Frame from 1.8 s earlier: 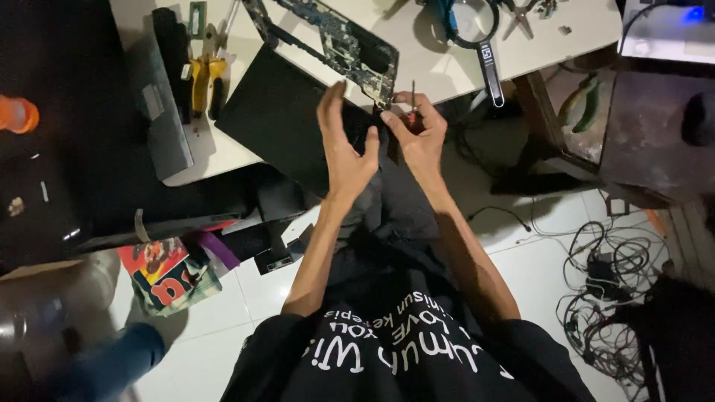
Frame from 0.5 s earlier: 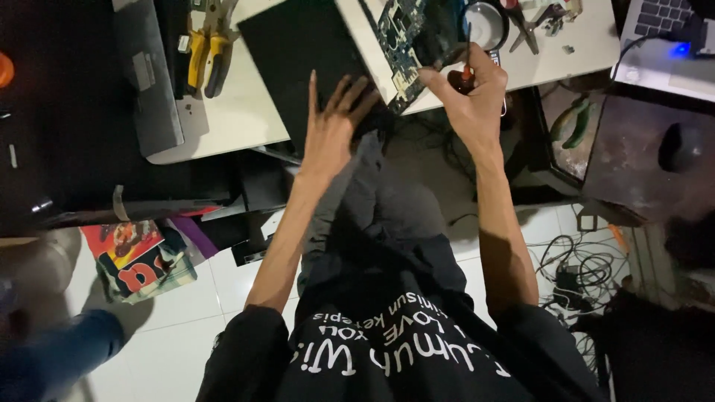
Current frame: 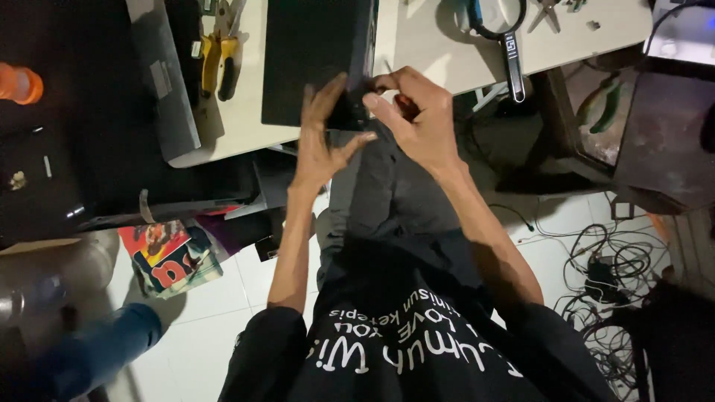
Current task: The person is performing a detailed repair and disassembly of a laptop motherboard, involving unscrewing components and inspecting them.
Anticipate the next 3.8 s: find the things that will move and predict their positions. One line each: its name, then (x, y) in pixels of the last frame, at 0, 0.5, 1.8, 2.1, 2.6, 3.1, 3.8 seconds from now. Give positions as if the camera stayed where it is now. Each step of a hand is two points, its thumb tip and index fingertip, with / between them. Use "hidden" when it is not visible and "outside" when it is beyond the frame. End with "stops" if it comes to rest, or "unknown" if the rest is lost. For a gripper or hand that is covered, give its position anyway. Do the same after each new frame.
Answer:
partly disassembled black laptop: (335, 56) (297, 57) (295, 56) (297, 56) (298, 58) (301, 58) (301, 52)
small orange-handled screwdriver: (403, 98) (334, 107) (352, 163) (350, 163) (357, 148) (351, 133) (347, 136)
left hand: (376, 138)/(348, 82) (303, 121)/(306, 130) (280, 129)/(281, 114) (289, 127)/(286, 118) (291, 124)/(286, 123) (293, 124)/(280, 122) (291, 131)/(293, 139)
right hand: (370, 100)/(376, 94) (331, 117)/(308, 101) (339, 161)/(335, 159) (335, 163)/(331, 160) (331, 146)/(336, 147) (314, 137)/(329, 115) (352, 142)/(336, 117)

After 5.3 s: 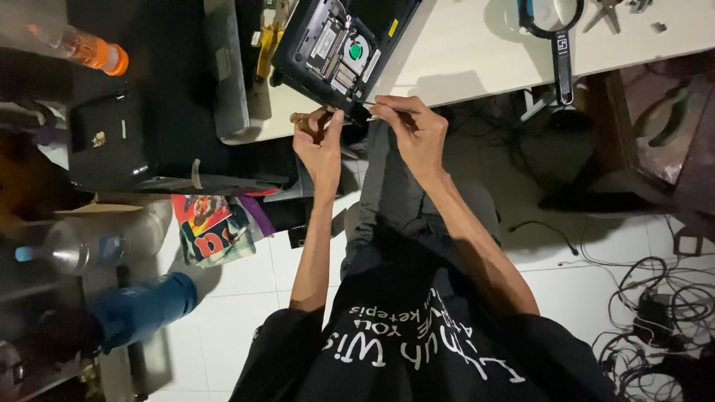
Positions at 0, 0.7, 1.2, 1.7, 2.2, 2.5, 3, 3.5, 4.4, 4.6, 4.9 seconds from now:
partly disassembled black laptop: (352, 42) (353, 43) (344, 45) (356, 29) (362, 26) (369, 26) (361, 18) (360, 11) stops
small orange-handled screwdriver: (393, 112) (394, 114) (403, 136) (447, 144) (567, 66) (563, 69) (570, 67) (565, 67) hidden hidden hidden
black magnifying glass: (556, 30) (556, 30) (556, 30) (556, 30) (551, 30) (545, 32) (547, 33) (544, 39) (533, 44) stops
yellow-handled pliers: (268, 39) (268, 39) (268, 39) (268, 39) (268, 39) (268, 39) (268, 39) (270, 40) (252, 26) outside outside
small brass-colored metal piece: (301, 119) (305, 117) (285, 100) (288, 92) (291, 75) (303, 80) (282, 64) hidden hidden hidden hidden
left hand: (339, 109)/(320, 133) (346, 110)/(327, 129) (328, 93)/(308, 111) (329, 96)/(312, 94) (333, 86)/(317, 84) (345, 86)/(324, 93) (318, 77)/(307, 71) (292, 67)/(265, 50) (284, 50)/(263, 47) (265, 30)/(239, 26) (165, 4)/outside
right hand: (390, 100)/(381, 100) (382, 107)/(379, 104) (418, 123)/(400, 120) (434, 133)/(437, 142) (541, 67)/(564, 58) (541, 70)/(562, 60) (546, 70)/(565, 65) (542, 73)/(564, 65) (535, 78)/(559, 69) stops

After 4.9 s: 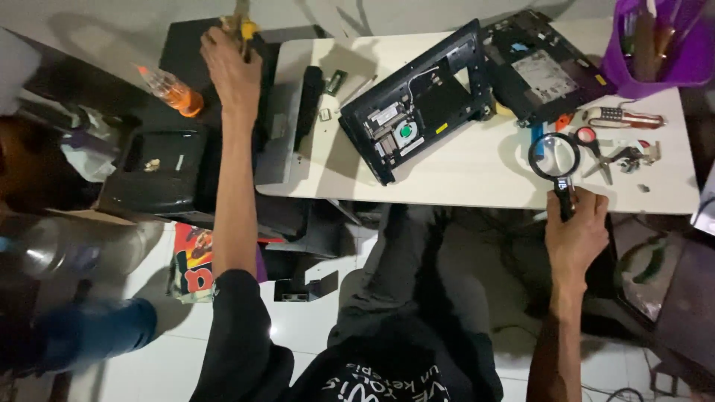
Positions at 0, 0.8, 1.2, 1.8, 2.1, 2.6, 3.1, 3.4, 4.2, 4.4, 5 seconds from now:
partly disassembled black laptop: (416, 105) (416, 105) (414, 104) (405, 99) (403, 98) (409, 96) (421, 98) (418, 94) (411, 94) (408, 94) (403, 94)
black magnifying glass: (557, 172) (560, 168) (536, 170) (406, 180) (401, 180) (384, 227) (402, 223) (406, 218) (408, 188) (409, 186) (398, 188)
yellow-handled pliers: (241, 29) (217, 46) stops
small brass-colored metal piece: hidden hidden (344, 138) (332, 124) (331, 124) (332, 122) (340, 125) (342, 118) (332, 127) (330, 127) (321, 118)
left hand: (248, 52)/(228, 34) (317, 117)/(307, 107) (375, 141)/(354, 151) (357, 129)/(340, 136) (357, 127)/(340, 134) (359, 126)/(342, 135) (373, 131)/(348, 142) (376, 128)/(352, 139) (365, 128)/(343, 141) (362, 131)/(338, 142) (358, 123)/(335, 137)
right hand: (552, 196)/(571, 192) (551, 192)/(570, 191) (525, 192)/(543, 189) (413, 199)/(427, 189) (407, 201)/(422, 190) (393, 240)/(403, 230) (406, 240)/(419, 229) (408, 236)/(422, 225) (408, 207)/(422, 198) (410, 206)/(422, 195) (397, 208)/(412, 197)

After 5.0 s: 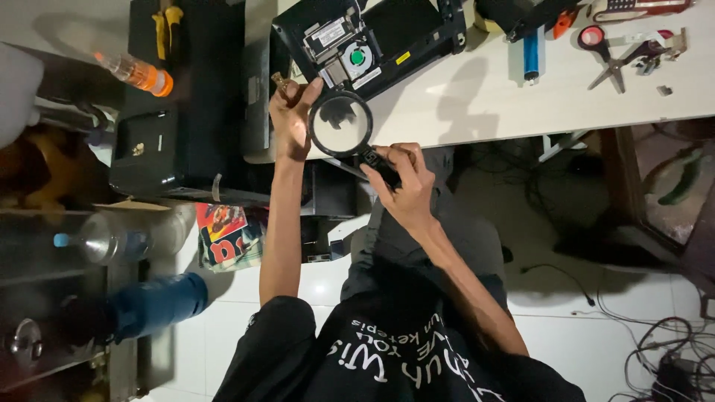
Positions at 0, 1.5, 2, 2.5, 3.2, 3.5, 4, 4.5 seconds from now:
partly disassembled black laptop: (366, 40) (367, 31) (368, 29) (361, 42) (368, 53) (372, 56) (371, 57) (371, 63)
small orange-handled screwdriver: hidden (429, 101) (428, 94) (433, 92) (409, 128) (393, 142) (389, 142) (387, 147)
black magnifying glass: (356, 141) (516, 97) stops
small brass-colored metal piece: (280, 84) (269, 54) (273, 58) (277, 86) (301, 116) (305, 115) stops
left hand: (321, 82)/(300, 100) (313, 71)/(281, 80) (318, 73)/(287, 84) (318, 91)/(292, 104) (337, 110)/(315, 126) (341, 113)/(319, 126) (344, 116)/(324, 130) (343, 117)/(323, 132)
right hand: (364, 162)/(377, 148) (414, 100)/(446, 55) (421, 101)/(448, 45) (424, 90)/(421, 74) (397, 122)/(395, 119) (384, 133)/(379, 126) (378, 133)/(373, 128) (374, 135)/(370, 129)

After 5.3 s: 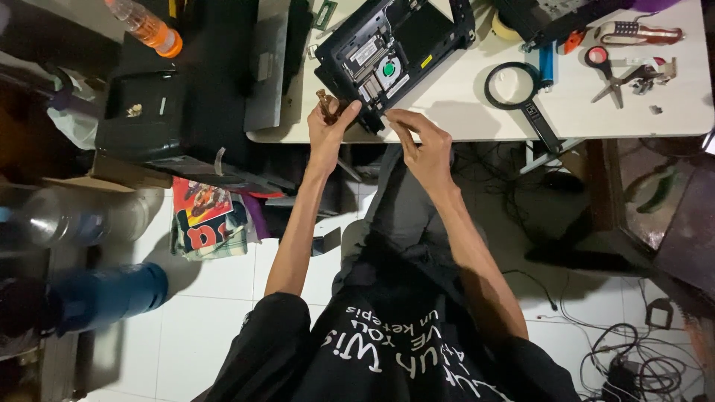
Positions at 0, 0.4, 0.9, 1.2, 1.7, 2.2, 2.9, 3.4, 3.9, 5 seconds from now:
partly disassembled black laptop: (394, 50) (396, 50) (398, 51) (397, 52) (396, 53) (396, 53) (396, 53) (398, 52) (398, 51) (406, 63)
small orange-handled screwdriver: (406, 128) (407, 131) (409, 132) (409, 132) (409, 132) (406, 134) (387, 124) (385, 119) (386, 124) hidden
small brass-colored metal piece: (324, 100) (325, 101) (326, 102) (326, 103) (326, 104) (326, 104) (321, 108) (320, 109) (321, 108) (346, 129)
left hand: (360, 101)/(338, 114) (360, 102)/(338, 114) (360, 103)/(339, 115) (360, 103)/(339, 116) (362, 104)/(339, 117) (359, 104)/(339, 117) (357, 112)/(333, 121) (357, 113)/(331, 124) (357, 113)/(332, 124) (385, 132)/(359, 143)
right hand: (393, 120)/(391, 117) (395, 121)/(397, 115) (395, 122)/(397, 114) (392, 122)/(393, 116) (394, 121)/(395, 115) (395, 123)/(393, 116) (370, 125)/(374, 108) (370, 128)/(377, 109) (375, 128)/(376, 108) (403, 149)/(419, 116)

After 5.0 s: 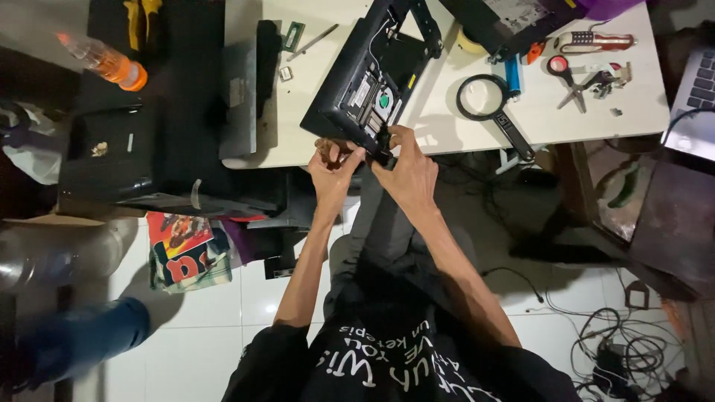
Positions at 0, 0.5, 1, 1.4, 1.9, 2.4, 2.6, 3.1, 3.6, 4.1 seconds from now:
small brass-colored metal piece: (322, 146) (309, 107) (307, 96) (309, 96) (309, 97) (309, 95) (310, 96) hidden hidden hidden
left hand: (361, 147)/(335, 159) (358, 109)/(332, 96) (357, 102)/(336, 89) (353, 107)/(334, 98) (352, 107)/(340, 100) (353, 105)/(336, 96) (354, 107)/(343, 96) (342, 104)/(328, 96) (341, 103)/(330, 93) (335, 105)/(327, 95)
right hand: (380, 161)/(393, 129) (374, 161)/(393, 131) (370, 162)/(387, 135) (389, 65)/(381, 58) (368, 66)/(371, 63) (377, 62)/(382, 65) (380, 64)/(384, 65) (382, 67)/(383, 67) (379, 69)/(380, 66) (384, 83)/(383, 82)

